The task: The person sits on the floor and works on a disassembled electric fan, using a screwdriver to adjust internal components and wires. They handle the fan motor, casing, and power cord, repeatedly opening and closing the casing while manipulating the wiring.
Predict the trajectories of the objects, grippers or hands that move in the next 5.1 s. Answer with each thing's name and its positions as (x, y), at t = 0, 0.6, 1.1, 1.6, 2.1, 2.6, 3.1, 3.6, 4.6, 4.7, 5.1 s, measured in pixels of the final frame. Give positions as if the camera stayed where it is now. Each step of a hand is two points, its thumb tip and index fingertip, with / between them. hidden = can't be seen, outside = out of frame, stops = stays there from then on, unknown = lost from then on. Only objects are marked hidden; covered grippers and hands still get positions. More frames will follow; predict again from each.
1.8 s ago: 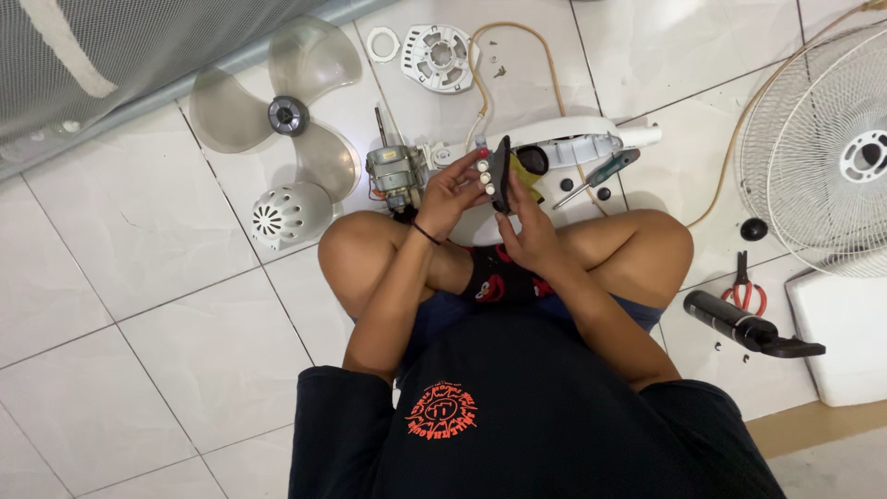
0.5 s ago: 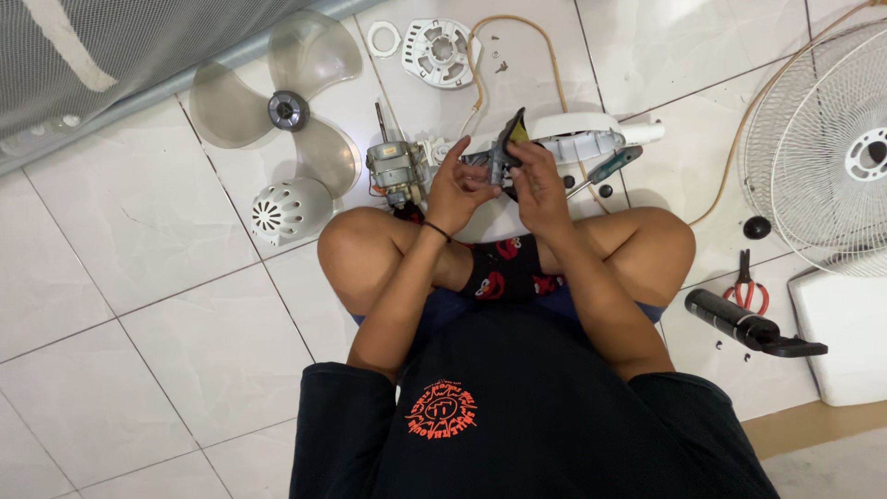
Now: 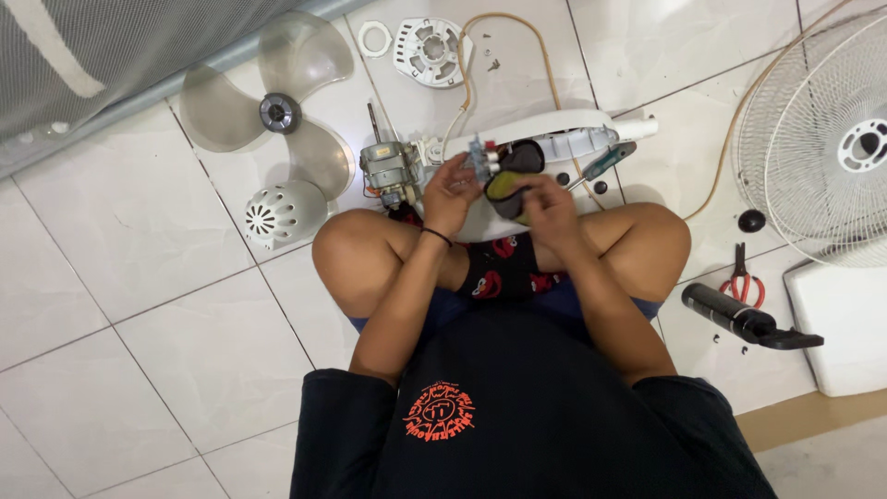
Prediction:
white fan neck casing with motor: (541, 136) (541, 136) (541, 136) (541, 136) (541, 136) (541, 136) (538, 141) (547, 116) (531, 118) stops
push-button speed switch: (481, 158) (487, 172) (538, 185) (583, 156) (577, 154) (554, 180) (539, 185) (481, 174) stops
gray and yellow cloth: (516, 180) (732, 228) (695, 185) stops
tan power cord: (527, 24) (527, 24) (527, 24) (527, 24) (525, 24) (565, 38) (538, 25) (541, 27) (506, 54) stops
teal-handled screwdriver: (601, 164) (601, 164) (601, 164) (601, 164) (601, 164) (601, 164) (601, 164) (614, 165) (600, 166) (598, 166) (653, 143)
left hand: (481, 187)/(467, 155) (488, 188)/(475, 176) (530, 198)/(524, 196) (491, 191)/(473, 180) (512, 166)/(511, 161) (514, 178)/(525, 168) (503, 164)/(499, 138) (470, 134)/(488, 101) stops
right hand: (525, 193)/(516, 180) (831, 257)/(829, 236) (534, 219)/(549, 179) (569, 179)/(588, 156) (570, 176)/(582, 147) (548, 203)/(552, 176) (533, 208)/(539, 185) (583, 185)/(593, 182) (582, 182)/(587, 161) (579, 177)/(583, 164) (643, 148)/(640, 142)

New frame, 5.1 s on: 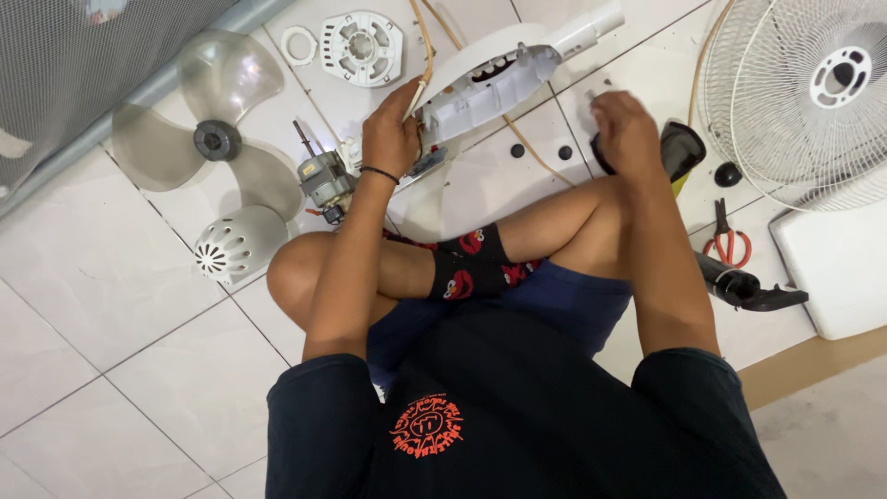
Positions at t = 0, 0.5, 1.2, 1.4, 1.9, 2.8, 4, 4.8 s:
white fan neck casing with motor: (471, 91) (469, 90) (473, 100) (490, 106) (492, 119) (481, 125) stops
push-button speed switch: (428, 162) (428, 162) (428, 162) hidden hidden (433, 180) (437, 166) (438, 191)
tan power cord: (425, 35) (426, 34) (430, 35) (459, 41) outside outside stops
teal-handled screwdriver: (604, 105) (464, 205) (488, 217) stops
left hand: (408, 123)/(419, 80) (409, 120)/(418, 79) (414, 121)/(422, 80) (432, 128)/(447, 91) (447, 132)/(459, 100) (434, 191)/(419, 185) (429, 159)/(440, 159) (299, 101)/(298, 107)
right hand: (597, 110)/(594, 104) (461, 212)/(465, 203) (568, 157)/(575, 148) (638, 94)/(640, 93) (720, 58)/(728, 43) (575, 126)/(576, 126) (438, 164)/(433, 159) (671, 232)/(670, 211)

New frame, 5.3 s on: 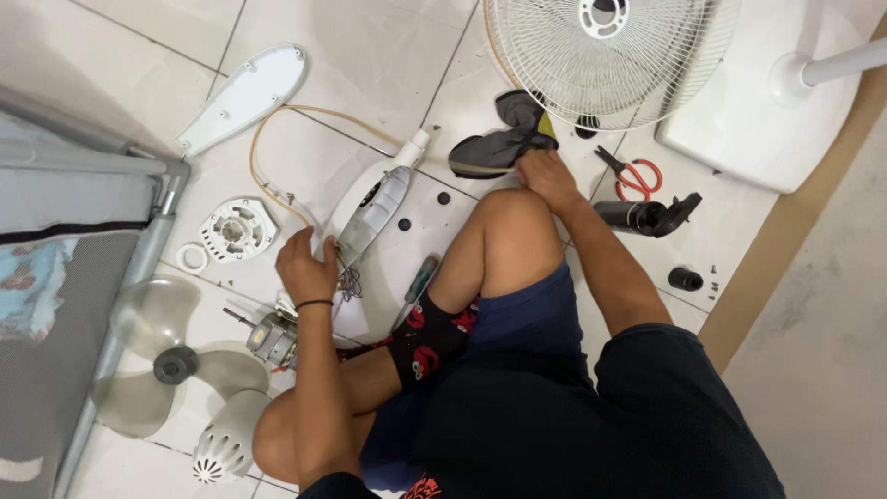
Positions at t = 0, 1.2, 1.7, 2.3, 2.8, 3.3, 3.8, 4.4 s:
push-button speed switch: (342, 281) (333, 261) (331, 264) (329, 268) (382, 250) (385, 229) stops
gray and yellow cloth: (507, 139) (507, 139) (507, 139) (477, 114) (487, 126) (513, 165) (540, 166) (496, 176)
tan power cord: (346, 118) (490, 48) (402, 72) (423, 54) (396, 72) (384, 128) (392, 133) (389, 134)
left hand: (329, 238)/(312, 229) (341, 265)/(326, 260) (321, 279)/(302, 277) (335, 260)/(328, 259) (374, 247)/(375, 237) (391, 251)/(387, 241) stops
right hand: (522, 174)/(521, 168) (580, 22)/(574, 17) (467, 29)/(456, 3) (471, 166)/(481, 142) (532, 134)/(520, 123) (557, 139)/(530, 126) (587, 151)/(569, 141) (532, 192)/(540, 181)

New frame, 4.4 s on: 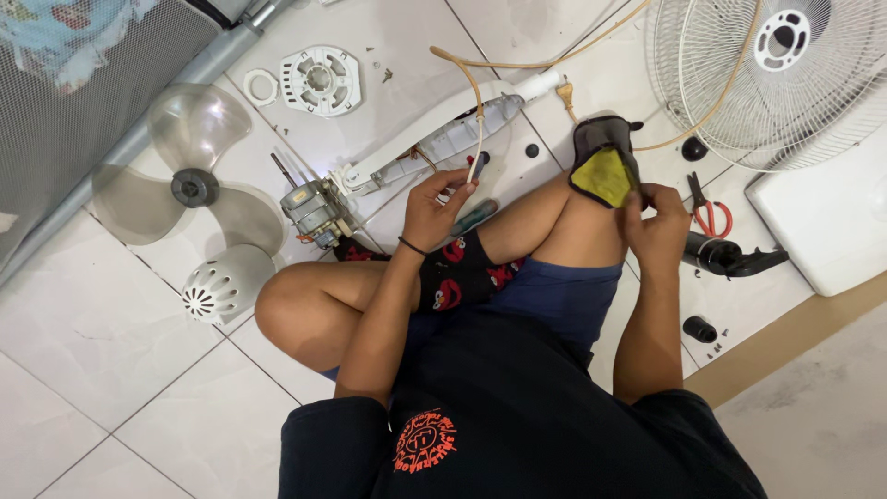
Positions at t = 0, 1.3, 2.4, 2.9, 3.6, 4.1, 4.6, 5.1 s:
push-button speed switch: (475, 165) (485, 181) hidden hidden (432, 170) (443, 165) (453, 160) (462, 156)
gray and yellow cloth: (606, 164) (514, 202) (477, 209) (462, 226) (615, 184) (660, 180) stops
tan power cord: (527, 65) (476, 120) (448, 90) (437, 74) (438, 85) (441, 77) (472, 40) outside
left hand: (473, 187)/(473, 174) (489, 213)/(494, 200) (481, 155)/(480, 155) (409, 89)/(413, 93) (404, 116)/(415, 114) (462, 159)/(460, 130) (472, 179)/(466, 151) (431, 193)/(421, 179)
right hand: (635, 197)/(650, 190) (530, 180)/(512, 174) (488, 194)/(482, 195) (465, 221)/(465, 219) (713, 199)/(695, 169) (595, 166)/(604, 148) (517, 107)/(517, 106) (575, 62)/(573, 66)

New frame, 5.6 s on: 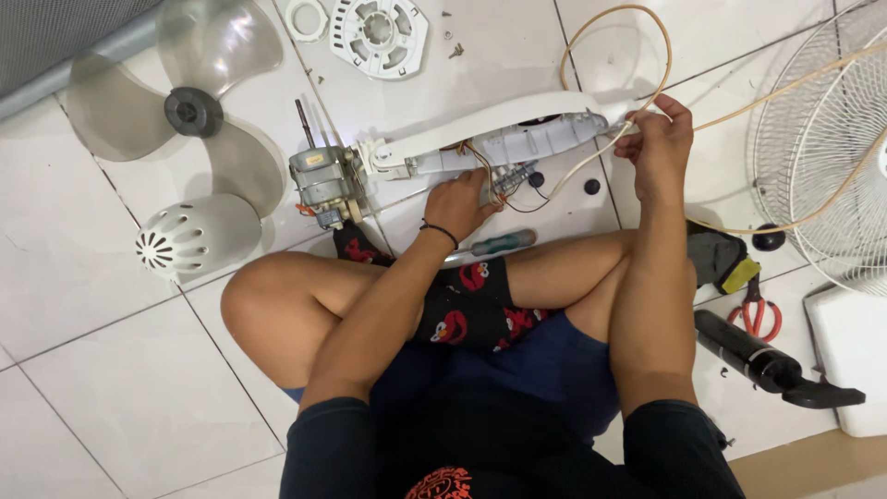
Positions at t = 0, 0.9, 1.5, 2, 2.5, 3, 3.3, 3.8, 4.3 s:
white fan neck casing with motor: (492, 136) (492, 136) (482, 131) (477, 123) (477, 140) (474, 148) (476, 147) (465, 153) (463, 155)
push-button speed switch: (511, 180) (543, 165) (554, 141) (552, 137) (550, 129) (532, 142) (536, 145) (527, 153) (525, 149)
tan power cord: (665, 42) (602, 48) stops
left hand: (498, 210)/(482, 173) (498, 180)/(495, 177) (415, 150)/(411, 150) (397, 136)/(389, 141) (398, 143)/(378, 152) (401, 151)/(397, 163) (396, 152)/(395, 160) (407, 174)/(399, 167) (499, 205)/(495, 194)
right hand: (645, 111)/(658, 101) (562, 176)/(554, 153) (569, 155)/(569, 138) (572, 148)/(574, 132) (570, 143)/(569, 129) (559, 152)/(560, 139) (561, 159)/(559, 141) (550, 165)/(547, 149) (546, 154)/(544, 145)

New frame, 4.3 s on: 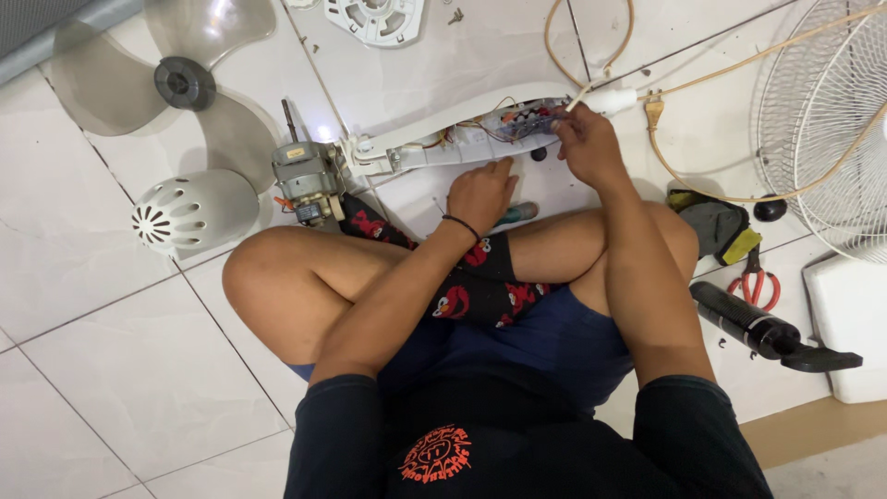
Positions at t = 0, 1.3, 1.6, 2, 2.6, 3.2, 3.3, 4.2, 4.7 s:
white fan neck casing with motor: (468, 130) (468, 121) (468, 120) (463, 119) (461, 117) (474, 115) (474, 115) (487, 136) (465, 145)
push-button speed switch: (532, 122) (532, 120) (532, 120) (535, 114) (527, 108) (520, 108) (520, 108) (516, 138) (516, 138)
left hand: (508, 179)/(504, 167) (491, 144)/(490, 134) (491, 140)/(488, 131) (488, 135)/(487, 134) (491, 139)/(486, 141) (438, 154)/(444, 88) (438, 156)/(446, 92) (446, 183)/(459, 110) (424, 149)/(390, 120)
right hand: (555, 126)/(552, 117) (554, 119)/(557, 110) (551, 121)/(553, 110) (540, 138)/(548, 123) (540, 109)/(547, 107) (532, 106)/(540, 106) (533, 107)/(541, 104) (567, 172)/(589, 115) (536, 164)/(555, 108)

